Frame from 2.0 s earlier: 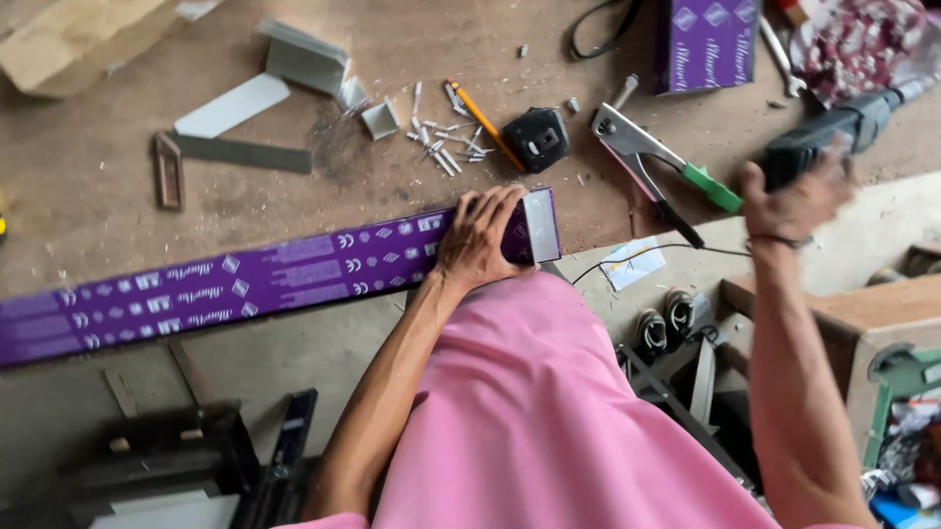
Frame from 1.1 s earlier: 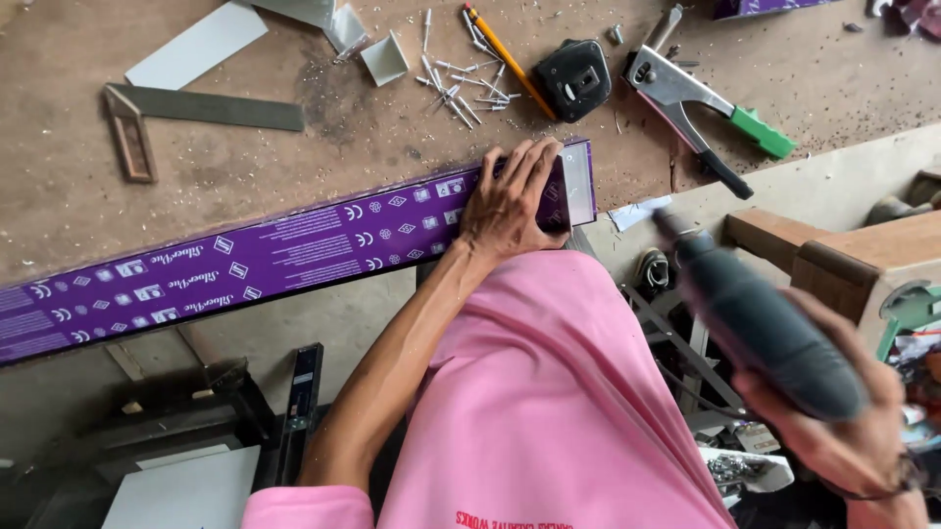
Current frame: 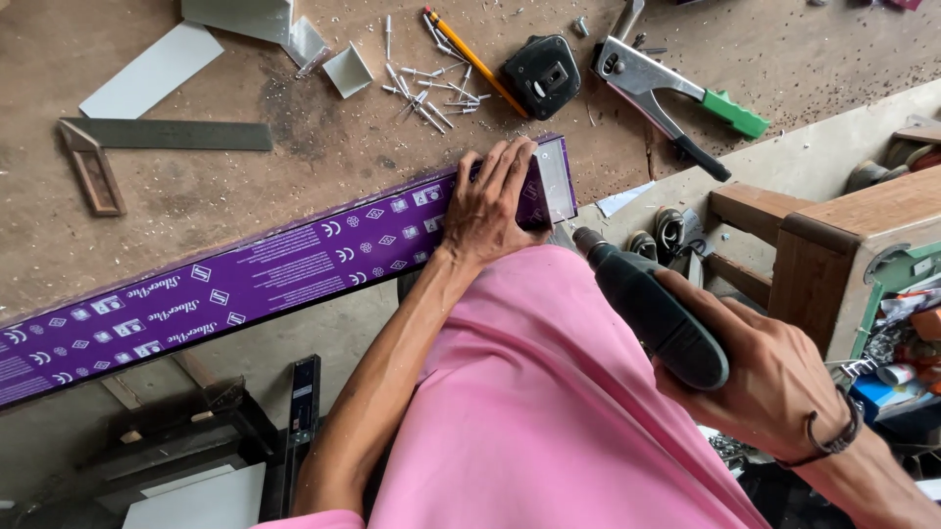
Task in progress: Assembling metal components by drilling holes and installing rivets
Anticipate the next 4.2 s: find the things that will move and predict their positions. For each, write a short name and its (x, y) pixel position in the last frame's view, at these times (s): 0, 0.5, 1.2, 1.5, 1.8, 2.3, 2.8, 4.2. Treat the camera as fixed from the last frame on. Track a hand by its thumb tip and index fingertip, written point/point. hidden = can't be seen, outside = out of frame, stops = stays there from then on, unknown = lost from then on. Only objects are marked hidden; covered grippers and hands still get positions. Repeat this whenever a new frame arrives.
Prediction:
dark grey corded drill: (656, 312) (623, 269) (636, 257) (645, 254) (643, 260) (638, 260) (636, 268) (609, 275)
right hand: (666, 373)/(662, 271) (652, 341)/(627, 238) (666, 336)/(621, 244) (668, 325)/(616, 256) (667, 331)/(618, 251) (662, 328)/(616, 253) (674, 307)/(597, 262) (638, 329)/(604, 230)

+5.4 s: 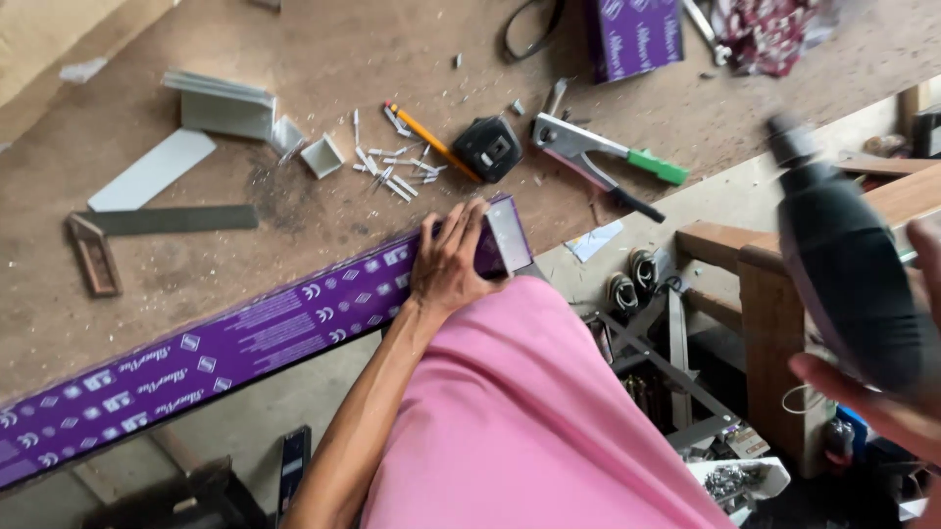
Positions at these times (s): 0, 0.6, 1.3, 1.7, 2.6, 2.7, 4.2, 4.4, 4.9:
green-handled rivet gun: (591, 154) (591, 154) (628, 150) (699, 201) (585, 226) (584, 227) (589, 300) (582, 298) (577, 296)
silver blind rivet: hidden hidden hidden hidden (573, 208) (569, 211) (535, 269) (524, 264) (521, 265)
left hand: (519, 277)/(483, 203) (398, 173)/(400, 156) (390, 129)/(397, 127) (395, 131)/(392, 133) (560, 193)/(554, 207) (558, 196)/(552, 208) (525, 295)/(489, 206) (510, 279)/(492, 205) (509, 275)/(491, 207)

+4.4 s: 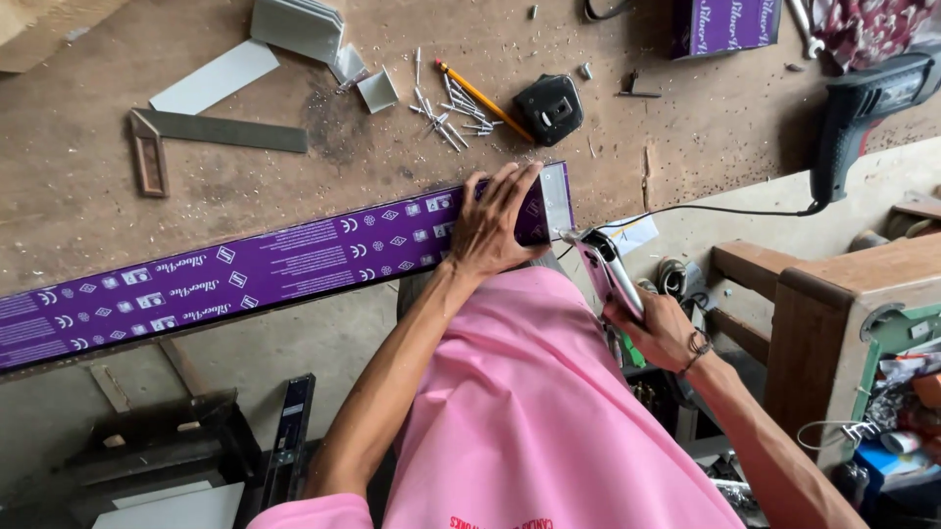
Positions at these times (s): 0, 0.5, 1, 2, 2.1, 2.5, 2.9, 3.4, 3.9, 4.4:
green-handled rivet gun: (615, 279) (608, 274) (600, 271) (593, 268) (594, 272) (592, 270) (593, 273) (593, 270) (601, 272) (666, 273)
left hand: (544, 246)/(541, 163) (544, 242)/(540, 164) (545, 235)/(537, 163) (544, 227)/(536, 161) (543, 225)/(536, 160) (542, 230)/(537, 162) (544, 231)/(537, 163) (543, 236)/(538, 163) (548, 242)/(537, 165) (549, 245)/(537, 167)
right hand: (613, 319)/(632, 321) (608, 314)/(625, 317) (589, 304)/(618, 297) (590, 308)/(612, 294) (590, 305)/(611, 294) (609, 309)/(621, 293) (596, 305)/(610, 285) (594, 292)/(611, 290) (630, 323)/(632, 296) (645, 308)/(670, 308)

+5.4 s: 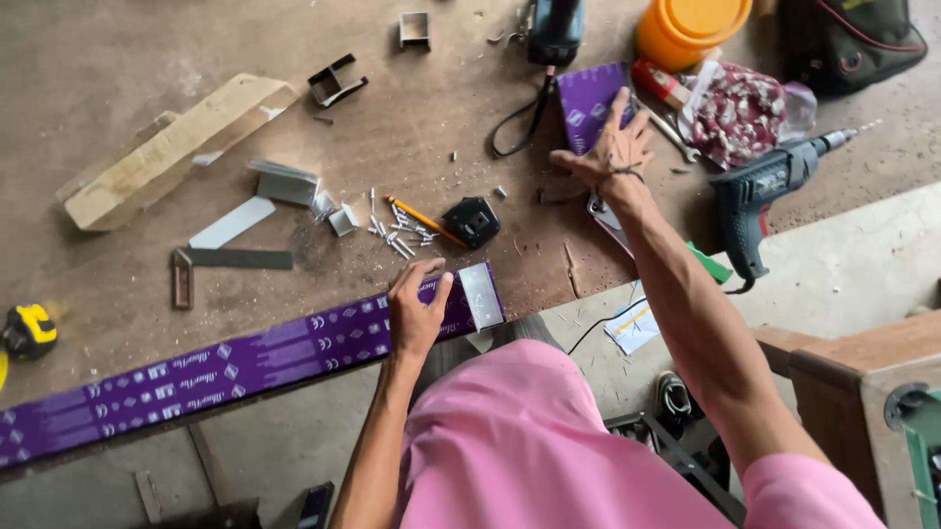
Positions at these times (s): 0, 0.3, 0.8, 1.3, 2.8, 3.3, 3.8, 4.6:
dark grey corded drill: (765, 182) (765, 182) (765, 182) (765, 182) (742, 193) (803, 283) (713, 365) (545, 382)
short purple-wrapped metal profile: (594, 106) (558, 175) (468, 306) (474, 308) (479, 307) (478, 313) (483, 312) (354, 157)
left hand: (447, 274)/(442, 262) (453, 319)/(415, 264) (483, 342)/(454, 265) (477, 319)/(468, 268) (481, 304)/(476, 274) (475, 317)/(472, 275) (486, 331)/(469, 274) (384, 206)/(352, 194)
right hand: (553, 153)/(635, 86) (556, 238)/(573, 130) (500, 339)/(474, 254) (525, 357)/(536, 311) (691, 211)/(771, 176) (761, 270)/(820, 276) (686, 424)/(756, 363) (542, 439)/(564, 365)

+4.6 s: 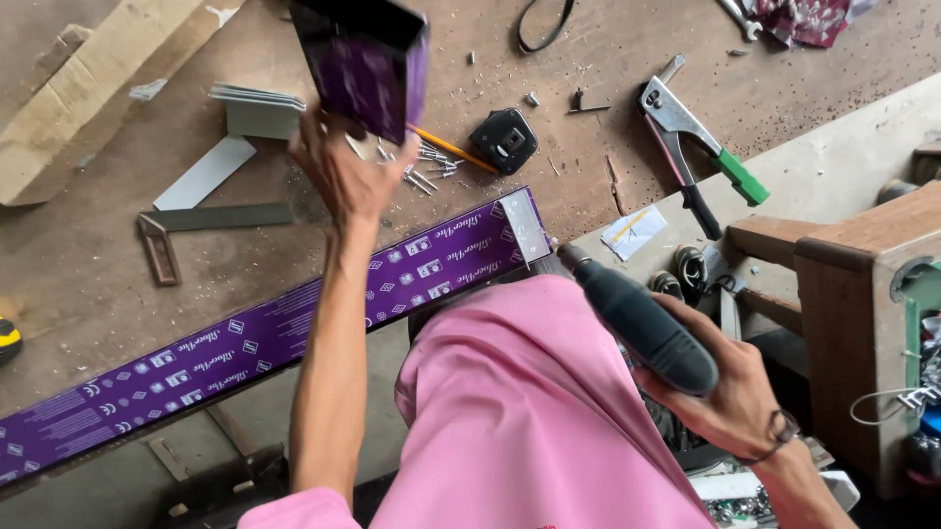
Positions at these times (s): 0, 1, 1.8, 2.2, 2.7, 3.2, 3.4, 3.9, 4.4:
dark grey corded drill: (641, 320) (590, 297) (565, 272) (570, 268) (566, 266) (573, 270) (569, 272) (579, 266) (790, 174)
left hand: (413, 131)/(367, 119) (532, 265)/(496, 193) (525, 254)/(494, 194) (525, 253)/(494, 194) (525, 257)/(496, 196) (527, 258)/(495, 195) (526, 258)/(494, 195) (529, 270)/(498, 197) (448, 194)/(442, 174)
right hand: (645, 380)/(658, 299) (607, 355)/(606, 267) (595, 324)/(556, 242) (597, 321)/(551, 247) (593, 308)/(539, 256) (593, 308)/(545, 258) (590, 299)/(535, 260) (616, 308)/(552, 248) (749, 255)/(800, 154)

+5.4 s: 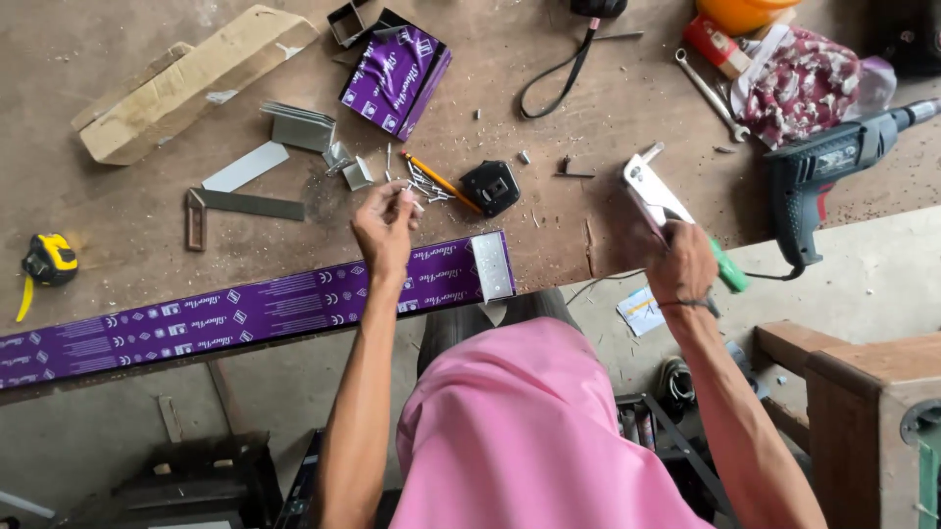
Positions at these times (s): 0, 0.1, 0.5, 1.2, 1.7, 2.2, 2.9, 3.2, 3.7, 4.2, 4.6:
green-handled rivet gun: (665, 209) (686, 208) (633, 287) (482, 367) (552, 317) (542, 304) (542, 289) (544, 300) (543, 292) (540, 295) (534, 289)
silver blind rivet: (407, 188) (422, 181) (549, 217) (439, 267) (498, 258) (498, 264) hidden hidden hidden hidden hidden
left hand: (410, 195)/(408, 186) (426, 190)/(425, 180) (531, 209)/(534, 195) (455, 393)/(394, 282) (470, 338)/(445, 235) (488, 300)/(473, 230) (478, 299)/(468, 232) stops
right hand: (652, 237)/(669, 232) (677, 245)/(693, 242) (639, 303)/(586, 292) (473, 384)/(478, 397) (533, 344)/(552, 347) (527, 333)/(550, 338) (545, 328)/(573, 321) (557, 342)/(569, 339) (542, 314)/(557, 314) (555, 339)/(573, 326) (527, 320)/(553, 319)

